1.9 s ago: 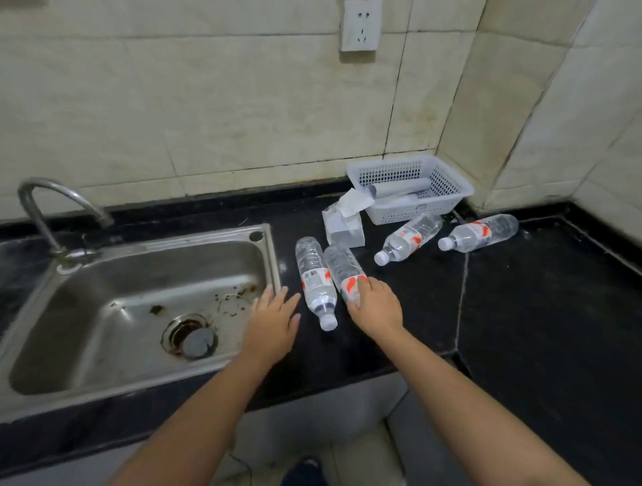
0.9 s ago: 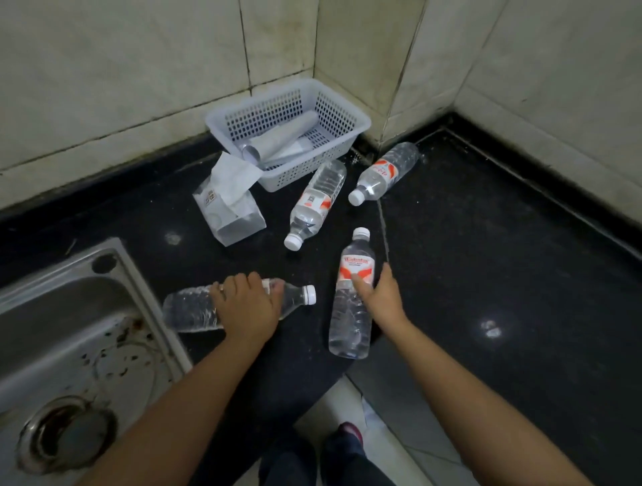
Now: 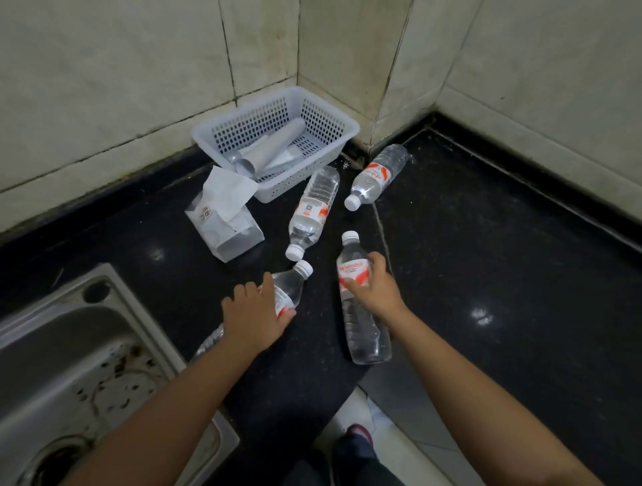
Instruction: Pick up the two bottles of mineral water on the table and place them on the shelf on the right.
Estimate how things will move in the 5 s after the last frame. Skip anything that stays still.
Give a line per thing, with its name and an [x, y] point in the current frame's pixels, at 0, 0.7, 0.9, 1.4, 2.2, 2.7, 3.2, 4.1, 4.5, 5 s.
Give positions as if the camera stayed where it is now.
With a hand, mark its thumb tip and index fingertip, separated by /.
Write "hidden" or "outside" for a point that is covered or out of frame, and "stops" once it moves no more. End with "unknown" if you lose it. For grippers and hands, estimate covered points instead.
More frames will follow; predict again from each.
clear water bottle with white cap and red-white label: [253, 315] [279, 324] [380, 327] hidden hidden hidden hidden hidden hidden hidden
clear water bottle with white cap and red-white label: [361, 300] [390, 339] [487, 377] hidden hidden hidden hidden hidden hidden hidden
left hand: [293, 301]/[264, 263] [318, 314]/[301, 271] [412, 366]/[400, 309] unknown
right hand: [342, 280]/[364, 255] [361, 335]/[391, 295] [450, 388]/[500, 345] unknown

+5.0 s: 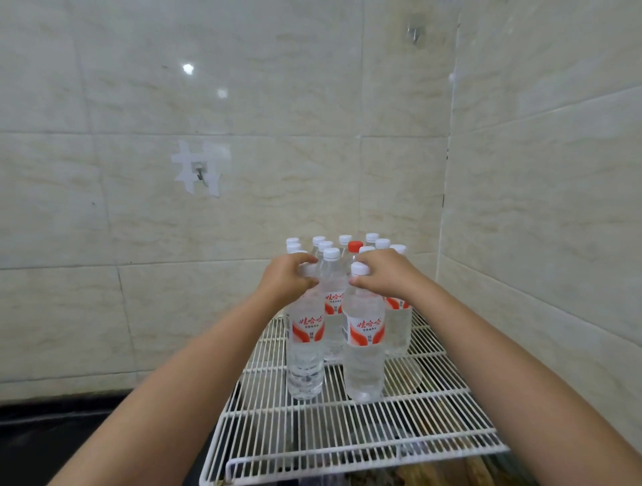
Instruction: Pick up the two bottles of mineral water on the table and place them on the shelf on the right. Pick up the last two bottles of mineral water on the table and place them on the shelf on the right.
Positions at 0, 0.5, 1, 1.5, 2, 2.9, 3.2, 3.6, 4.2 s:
clear water bottle with white cap and red-white label: [306, 333] [307, 327] [304, 330] [302, 319] stops
clear water bottle with white cap and red-white label: [364, 334] [343, 320] [340, 321] [342, 318] hidden hidden hidden hidden hidden
left hand: [317, 278]/[313, 256] [315, 272]/[311, 251] [312, 279]/[309, 256] [286, 267]/[280, 245] outside unknown
right hand: [347, 277]/[358, 277] [329, 267]/[338, 266] [323, 269]/[332, 261] [325, 271]/[338, 246] outside unknown

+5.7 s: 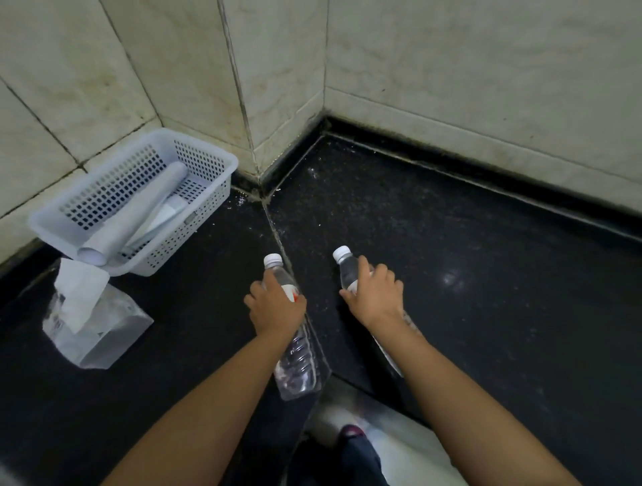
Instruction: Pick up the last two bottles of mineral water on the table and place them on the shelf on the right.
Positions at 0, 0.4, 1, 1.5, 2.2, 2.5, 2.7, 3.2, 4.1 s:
clear water bottle with white cap and red-white label: [288, 329] [446, 285] hidden hidden hidden hidden hidden hidden hidden
clear water bottle with white cap and red-white label: [377, 310] [519, 336] hidden hidden hidden hidden hidden hidden hidden
left hand: [299, 294]/[266, 268] [469, 290]/[472, 234] unknown
right hand: [342, 284]/[365, 250] [520, 311]/[600, 278] unknown

